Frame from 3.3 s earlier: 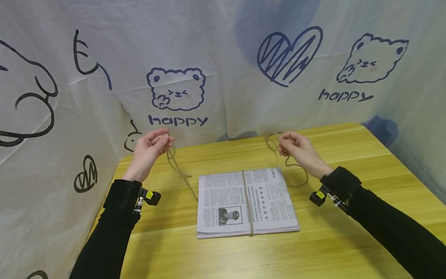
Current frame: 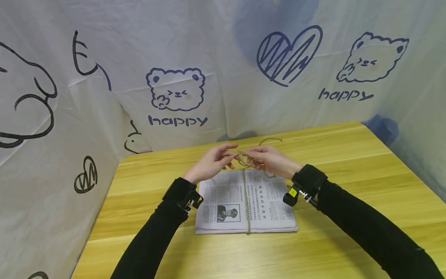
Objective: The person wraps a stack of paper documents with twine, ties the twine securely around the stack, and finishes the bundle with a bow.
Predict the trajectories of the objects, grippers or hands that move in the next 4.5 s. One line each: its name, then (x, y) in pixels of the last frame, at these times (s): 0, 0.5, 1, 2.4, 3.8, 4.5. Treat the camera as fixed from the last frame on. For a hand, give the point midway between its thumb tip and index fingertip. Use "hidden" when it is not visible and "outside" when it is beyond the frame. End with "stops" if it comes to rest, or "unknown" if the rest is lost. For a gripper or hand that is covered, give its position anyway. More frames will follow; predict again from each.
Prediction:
length of brown twine: (246, 193) (246, 193) (246, 190) (246, 188) (246, 190) (245, 180)
left hand: (234, 151) (226, 154) (220, 146) (221, 163) (238, 148) (195, 126)
right hand: (243, 154) (246, 162) (252, 158) (305, 148) (295, 189) (326, 153)

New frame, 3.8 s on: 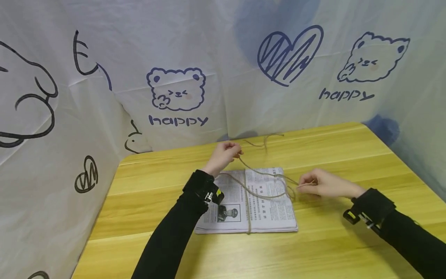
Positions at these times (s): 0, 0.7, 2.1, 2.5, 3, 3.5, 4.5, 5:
length of brown twine: (247, 190) (246, 180) (246, 180) (245, 180) (246, 183) (246, 185) (245, 178) (245, 179)
left hand: (238, 148) (196, 126) (189, 185) (182, 193) (178, 160) (176, 146) (171, 156) (163, 156)
right hand: (296, 188) (327, 153) (283, 170) (281, 174) (283, 190) (269, 181) (270, 176) (274, 177)

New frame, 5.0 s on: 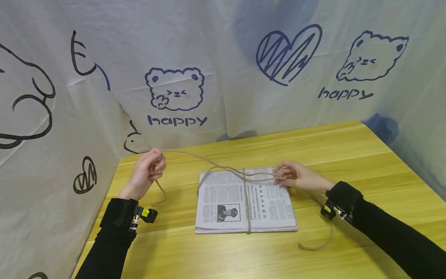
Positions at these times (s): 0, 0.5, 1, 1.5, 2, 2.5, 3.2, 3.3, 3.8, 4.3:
stack of newspapers: (245, 200) (245, 200) (245, 200) (245, 200) (245, 200) (250, 198) (251, 198) (253, 197) (244, 197) (235, 197)
length of brown twine: (245, 179) (245, 182) (245, 176) (245, 178) (245, 177) (249, 173) (251, 171) (254, 169) (243, 175) (233, 175)
left hand: (162, 157) (159, 146) (158, 147) (149, 167) (145, 164) (149, 153) (156, 139) (156, 139) (140, 142) (127, 153)
right hand: (273, 177) (275, 185) (266, 173) (277, 161) (290, 157) (299, 152) (315, 143) (318, 140) (328, 136) (330, 138)

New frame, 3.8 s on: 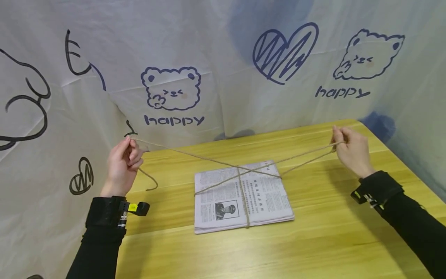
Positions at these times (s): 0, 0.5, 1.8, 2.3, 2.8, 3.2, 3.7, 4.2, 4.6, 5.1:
stack of newspapers: (242, 196) (232, 197) (233, 197) (233, 197) (233, 197) (233, 197) (233, 197) (239, 201) stops
length of brown twine: (240, 174) (230, 175) (231, 184) (230, 179) (230, 179) (231, 178) (231, 179) (238, 188) stops
left hand: (137, 142) (123, 154) (134, 126) (144, 114) (178, 139) (181, 157) (197, 184) (208, 190) (209, 158) (198, 175)
right hand: (325, 135) (327, 137) (287, 179) (282, 169) (280, 172) (276, 166) (252, 196) (261, 207) (260, 202) (257, 198)

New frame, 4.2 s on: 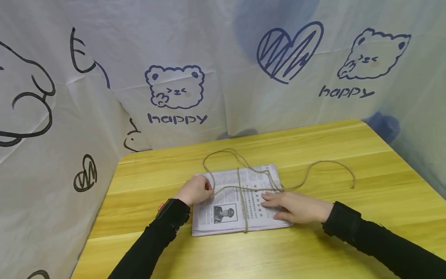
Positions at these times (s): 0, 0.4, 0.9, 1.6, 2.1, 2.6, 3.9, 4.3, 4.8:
left hand: (211, 189) (212, 157) (201, 174) (214, 176) (213, 174) (217, 184) (221, 192) (225, 181) (216, 171)
right hand: (263, 206) (262, 202) (259, 197) (250, 188) (248, 191) (249, 190) (254, 202) (261, 207) (267, 194)

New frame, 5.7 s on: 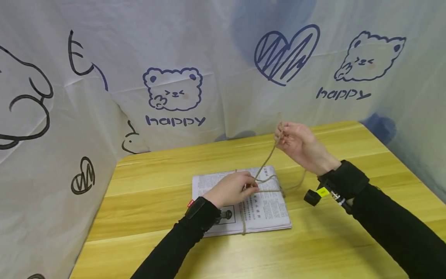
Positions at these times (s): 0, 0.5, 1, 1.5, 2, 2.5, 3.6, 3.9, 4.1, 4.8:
length of brown twine: (254, 184) (238, 184) (236, 182) (235, 183) (235, 185) (245, 186) (249, 185) (252, 189) (253, 194) (255, 193)
left hand: (255, 186) (228, 160) (202, 157) (178, 179) (197, 223) (196, 230) (208, 219) (202, 201) (205, 194) (201, 204)
right hand: (278, 135) (275, 167) (281, 187) (293, 160) (280, 142) (276, 143) (274, 179) (276, 198) (273, 204) (275, 179)

